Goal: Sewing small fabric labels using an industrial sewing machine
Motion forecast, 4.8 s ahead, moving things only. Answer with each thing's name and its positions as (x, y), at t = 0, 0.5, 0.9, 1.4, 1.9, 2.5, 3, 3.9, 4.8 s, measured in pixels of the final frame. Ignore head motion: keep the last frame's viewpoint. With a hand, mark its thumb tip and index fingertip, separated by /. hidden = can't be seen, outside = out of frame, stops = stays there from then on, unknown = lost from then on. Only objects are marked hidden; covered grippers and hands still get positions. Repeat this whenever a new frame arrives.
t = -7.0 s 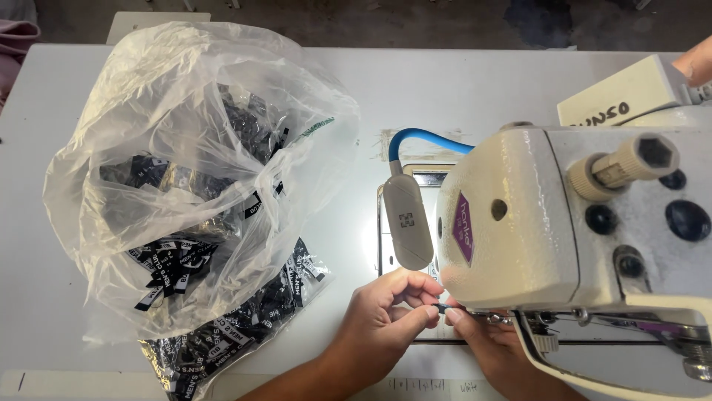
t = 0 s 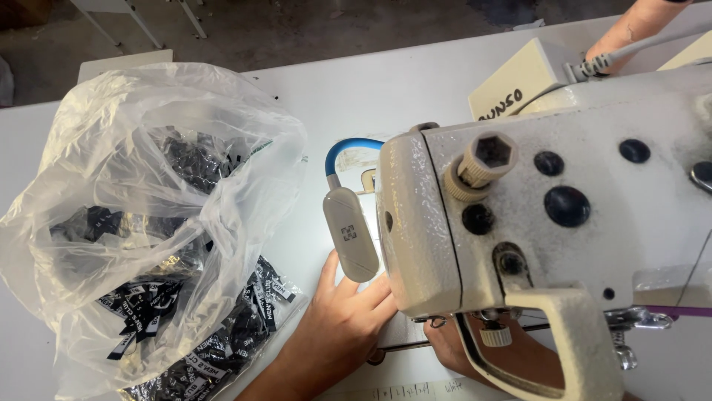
left hand: (363, 292)/(388, 298) (367, 290)/(388, 293) (364, 292)/(385, 298) (362, 291)/(386, 298) (367, 294)/(395, 285) (366, 300)/(400, 289) (374, 293)/(395, 290) (368, 300)/(390, 300) (377, 302)/(391, 298)

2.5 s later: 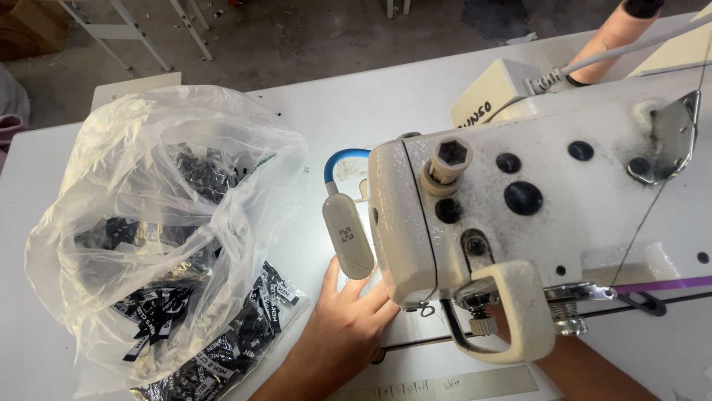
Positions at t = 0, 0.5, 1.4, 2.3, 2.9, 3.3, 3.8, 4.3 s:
black printed fabric label with size tab: hidden hidden hidden hidden (411, 301) (403, 308) stops
left hand: (367, 304)/(399, 294) (374, 298)/(395, 294) (369, 305)/(390, 305) (378, 307)/(391, 303) (384, 318)/(401, 295) (382, 308)/(393, 306) (389, 312)/(397, 304) (393, 317)/(400, 305)
right hand: outside/(255, 55) (446, 278)/(412, 271) (471, 271)/(469, 262) (422, 301)/(428, 291) (437, 290)/(432, 285) (418, 305)/(430, 326) (417, 304)/(415, 319) (418, 311)/(415, 315)

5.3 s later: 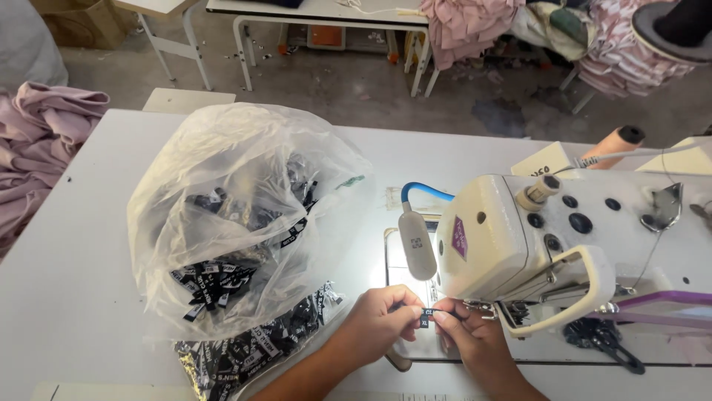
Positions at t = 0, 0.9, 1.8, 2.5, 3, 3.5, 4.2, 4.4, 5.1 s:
black printed fabric label with size tab: (426, 315) (429, 317) (422, 320) (428, 316) (421, 318) (421, 319) (422, 322) (424, 326) (410, 303)
black thread snips: (617, 352) (617, 352) (617, 352) (617, 352) (617, 352) (617, 352) (617, 352) (617, 352) (610, 337)
left hand: (417, 311)/(420, 319) (413, 317)/(420, 323) (416, 327)/(423, 328) (418, 308)/(420, 316) (409, 315)/(427, 316) (417, 318)/(425, 310) (414, 315)/(427, 305) (405, 322)/(428, 302) (409, 301)/(414, 302)
right hand: (439, 314)/(432, 316) (441, 314)/(437, 325) (437, 318)/(436, 330) (442, 312)/(437, 323) (441, 333)/(437, 331) (434, 340)/(431, 331) (434, 347)/(431, 337) (441, 338)/(436, 333) (607, 351)/(609, 326)

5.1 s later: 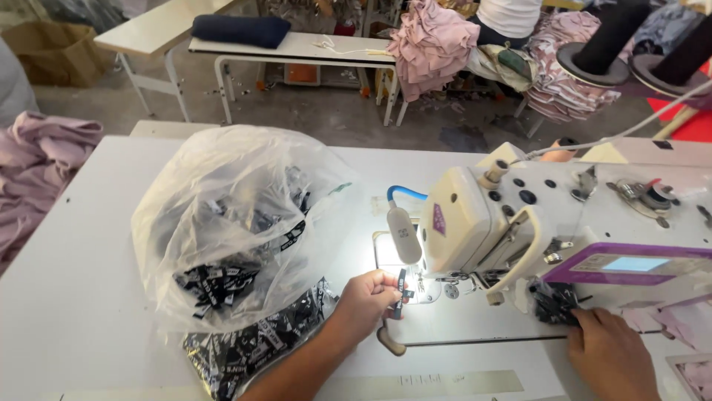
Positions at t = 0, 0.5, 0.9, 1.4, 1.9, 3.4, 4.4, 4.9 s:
black printed fabric label with size tab: (400, 294) (400, 296) (398, 301) (400, 300) (399, 305) (399, 303) (405, 295) (408, 309)
black thread snips: (574, 316) (595, 308) (460, 334) (427, 305) (424, 298) (420, 302) (429, 302) (428, 306)
left hand: (399, 292)/(404, 293) (399, 295)/(398, 297) (397, 298)/(396, 297) (397, 298)/(394, 290) (394, 299)/(387, 287) (393, 297)/(391, 284) (399, 296)/(393, 287) (400, 313)/(409, 313)
right hand: (573, 328)/(572, 308) (613, 326)/(612, 311) (447, 341)/(452, 325) (414, 323)/(423, 305) (414, 315)/(432, 310) (413, 321)/(419, 313) (404, 314)/(410, 323) (414, 321)/(412, 326)

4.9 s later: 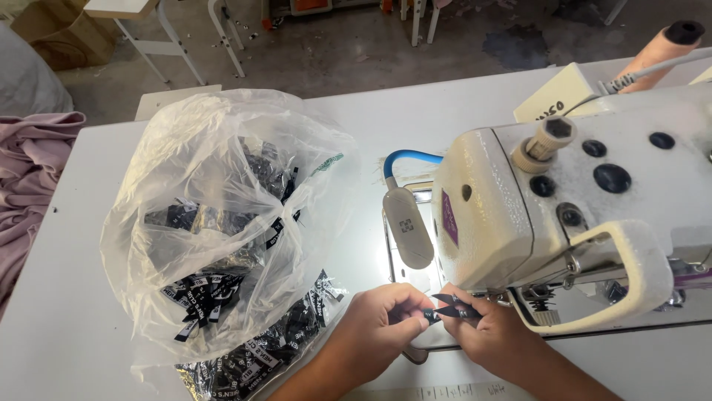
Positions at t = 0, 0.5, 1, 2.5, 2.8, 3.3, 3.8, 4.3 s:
black printed fabric label with size tab: (429, 315) (421, 296) stops
left hand: (419, 321)/(431, 320) (414, 293)/(412, 304) (414, 294)/(412, 305) (413, 293)/(410, 306) (414, 296)/(410, 308) (415, 298)/(411, 312) (416, 294)/(418, 302) (414, 296)/(416, 304)
right hand: (443, 315)/(442, 320) (440, 313)/(449, 298) (442, 313)/(453, 310) (441, 313)/(461, 307) (441, 313)/(458, 304) (439, 310)/(463, 307) (440, 309)/(454, 312) (440, 311)/(464, 307)

